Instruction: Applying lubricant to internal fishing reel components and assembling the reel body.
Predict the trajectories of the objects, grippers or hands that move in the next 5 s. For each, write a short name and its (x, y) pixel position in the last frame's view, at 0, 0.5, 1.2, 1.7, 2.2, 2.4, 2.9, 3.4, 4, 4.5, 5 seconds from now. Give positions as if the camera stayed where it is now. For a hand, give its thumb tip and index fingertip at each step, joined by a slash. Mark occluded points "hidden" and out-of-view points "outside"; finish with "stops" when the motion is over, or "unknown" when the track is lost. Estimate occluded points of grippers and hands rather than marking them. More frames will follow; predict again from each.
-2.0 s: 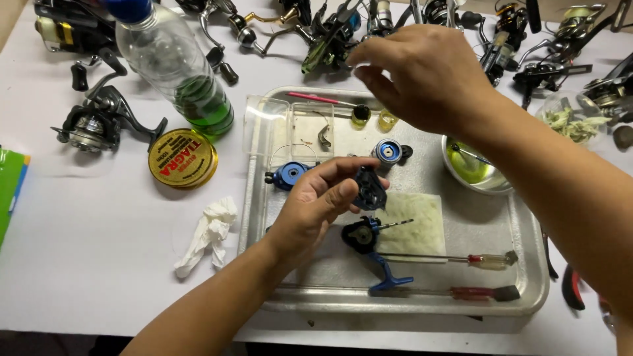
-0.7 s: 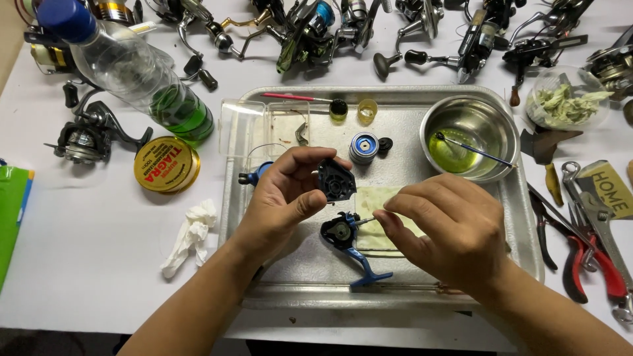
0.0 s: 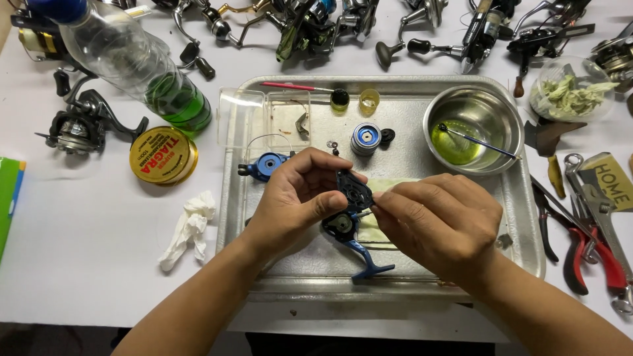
blue reel side cover: (354, 191) (361, 194) (368, 200) (386, 186) (437, 162) (442, 162) (456, 158) (462, 155) (487, 140) (490, 132) (454, 176)
blue reel body with shaft: (341, 224) (341, 224) (341, 224) (341, 224) (341, 224) (341, 224) (355, 218) (343, 218) (315, 223) (309, 216) (352, 175)
left hand: (344, 201)/(348, 169) (351, 200)/(349, 179) (356, 202)/(355, 189) (348, 184)/(357, 169) (364, 227)/(348, 192) (376, 231)/(357, 197) (360, 224)/(353, 202) (361, 226)/(350, 206) (331, 213)/(329, 200) (314, 192)/(324, 197) (331, 152)/(361, 146)
right hand: (374, 201)/(381, 198) (380, 195)/(386, 193) (386, 201)/(389, 197) (411, 192)/(410, 187) (468, 174)/(462, 168) (476, 175)/(470, 167) (488, 172)/(483, 165) (496, 169)/(489, 161) (522, 155)/(512, 146) (525, 146)/(516, 138) (486, 181)/(483, 176)

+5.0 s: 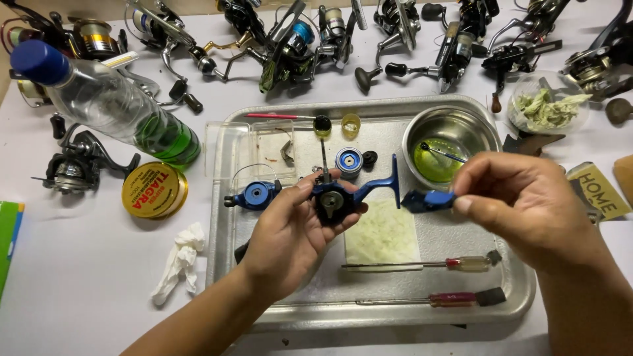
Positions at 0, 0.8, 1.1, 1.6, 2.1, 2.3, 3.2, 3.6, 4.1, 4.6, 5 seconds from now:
blue reel side cover: (427, 202) (348, 208) (345, 202) (333, 190) (334, 191) (335, 191) (340, 193) (341, 194) (339, 196) stops
blue reel body with shaft: (333, 202) (342, 195) (343, 196) (333, 186) (333, 188) stops
left hand: (308, 184)/(339, 175) (318, 197)/(335, 176) (320, 197)/(332, 176) (311, 195)/(319, 167) (314, 200)/(315, 171) (314, 200)/(313, 171) (318, 204)/(316, 175) (319, 204)/(316, 175) (319, 206)/(315, 175) (318, 204)/(312, 175) (309, 196)/(314, 173)
right hand: (458, 206)/(455, 201) (365, 205)/(370, 214) (361, 186)/(363, 193) (335, 211)/(334, 167) (334, 205)/(338, 164) (334, 203)/(336, 168) (337, 203)/(340, 169) (339, 204)/(343, 169) (339, 208)/(347, 176) (335, 207)/(346, 176) (335, 216)/(341, 171)

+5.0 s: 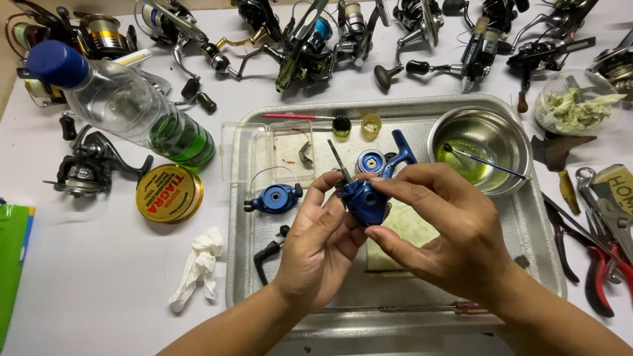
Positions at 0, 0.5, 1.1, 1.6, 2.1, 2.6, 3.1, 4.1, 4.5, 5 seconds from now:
blue reel side cover: (367, 202) (372, 209) (374, 213) (378, 215) (378, 215) (378, 215) (377, 213) (342, 197) (357, 201) (365, 206)
blue reel body with shaft: (363, 198) (367, 203) (370, 207) (374, 209) (374, 209) (374, 209) (373, 207) (340, 191) (356, 195) (364, 200)
left hand: (338, 204)/(341, 179) (348, 205)/(347, 181) (349, 206)/(349, 184) (353, 209)/(350, 187) (354, 210)/(354, 186) (353, 211)/(353, 186) (353, 210)/(351, 184) (335, 201)/(318, 191) (351, 205)/(344, 187) (355, 213)/(358, 187)
right hand: (369, 226)/(377, 179) (371, 228)/(372, 185) (373, 241)/(381, 187) (378, 241)/(383, 187) (373, 245)/(382, 189) (375, 242)/(387, 192) (371, 248)/(385, 191) (425, 236)/(413, 225) (421, 242)/(414, 229) (420, 245)/(410, 227)

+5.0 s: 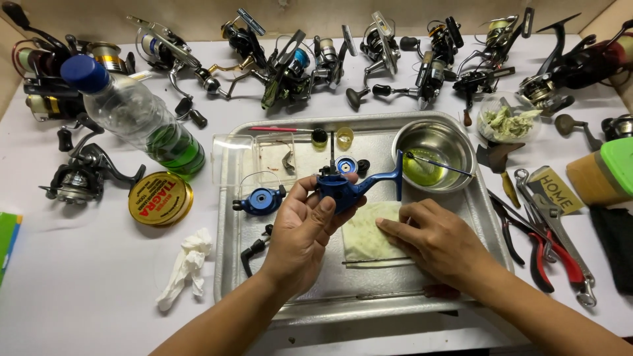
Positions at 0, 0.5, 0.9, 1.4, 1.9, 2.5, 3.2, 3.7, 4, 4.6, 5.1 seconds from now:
blue reel side cover: (338, 195) (340, 195) (341, 199) (349, 203) (366, 192) (365, 202) (369, 198) (369, 202) (368, 203) (367, 201) (362, 200)
blue reel body with shaft: (337, 190) (339, 190) (341, 194) (349, 197) (364, 186) (365, 195) (368, 193) (369, 196) (367, 198) (368, 196) (362, 196)
left hand: (329, 199)/(332, 181) (331, 203)/(329, 190) (332, 207)/(325, 192) (341, 210)/(332, 196) (357, 193)/(339, 170) (360, 205)/(334, 185) (367, 207)/(360, 215) (357, 203)/(356, 203) (359, 207)/(349, 191) (356, 207)/(347, 191) (366, 214)/(338, 182)
right hand: (389, 236)/(380, 220) (398, 227)/(389, 208) (436, 194)/(420, 180) (363, 214)/(366, 199) (386, 187)/(399, 150) (382, 197)/(399, 154) (387, 198)/(405, 158) (391, 194)/(404, 160) (390, 192)/(398, 144) (379, 209)/(398, 144) (372, 214)/(389, 153)

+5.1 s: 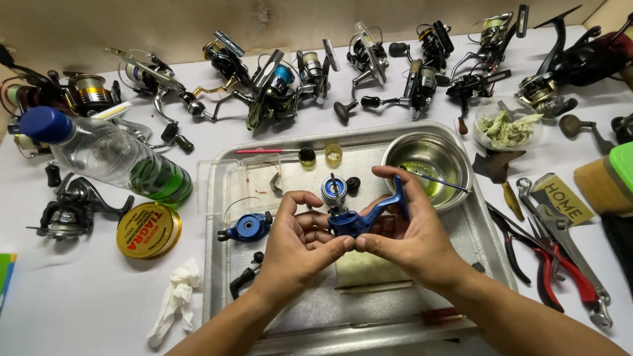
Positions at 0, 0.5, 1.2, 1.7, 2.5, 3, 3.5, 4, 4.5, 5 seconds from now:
blue reel side cover: (346, 226) (348, 224) (302, 211) (248, 231) (269, 247) (277, 258) (282, 258) (271, 252) stops
blue reel body with shaft: (346, 222) (348, 219) (298, 206) (244, 226) (265, 243) (272, 252) (277, 251) (263, 246) stops
long screwdriver with clear and red handle: (403, 281) (403, 281) (403, 281) (418, 282) (434, 269) (394, 256) (391, 258) (385, 252) (384, 251) (377, 252)
left hand: (351, 242)/(322, 207) (344, 238)/(325, 204) (305, 212)/(296, 198) (249, 236)/(244, 214) (254, 255)/(260, 230) (266, 259)/(265, 248) (273, 260)/(271, 248) (265, 266)/(260, 235) (267, 266)/(259, 239) (264, 268)/(261, 240)
right hand: (356, 242)/(374, 174) (359, 237)/(382, 177) (430, 219)/(417, 220) (434, 282)/(434, 271) (476, 269)/(466, 258) (437, 254)/(426, 240) (433, 259)/(422, 247) (421, 270)/(425, 234) (413, 263)/(421, 241) (397, 259)/(403, 254)

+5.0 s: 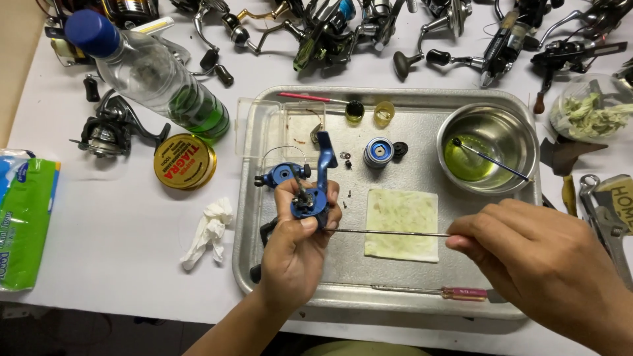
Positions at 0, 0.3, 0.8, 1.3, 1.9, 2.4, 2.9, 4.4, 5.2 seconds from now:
blue reel side cover: (316, 213) (241, 206) (242, 228) (240, 236) (271, 235) (338, 243) (340, 243) (332, 237) (337, 237)
blue reel body with shaft: (310, 206) (238, 203) (240, 226) (237, 233) (268, 232) (334, 239) (335, 239) (325, 231) (331, 231)
long screwdriver with clear and red handle: (440, 234) (432, 195) (386, 184) (349, 189) (380, 174) (380, 184) (378, 193) (466, 229) (465, 237)
tiny dark screw: (349, 194) (349, 194) (349, 194) (354, 204) (362, 218) (358, 229) hidden hidden hidden
left hand: (312, 226)/(309, 196) (215, 223)/(232, 194) (213, 238)/(241, 213) (214, 245)/(241, 217) (251, 241)/(273, 217) (318, 245)/(343, 223) (323, 245)/(342, 225) (320, 240)/(324, 215) (329, 243)/(332, 219)
right hand: (453, 243)/(458, 239) (452, 208)/(442, 199) (385, 201)/(383, 197) (350, 197)/(349, 194) (367, 218)/(366, 220) (367, 232)/(360, 228) (362, 232)/(357, 227) (502, 230)/(480, 219) (505, 244)/(485, 231)

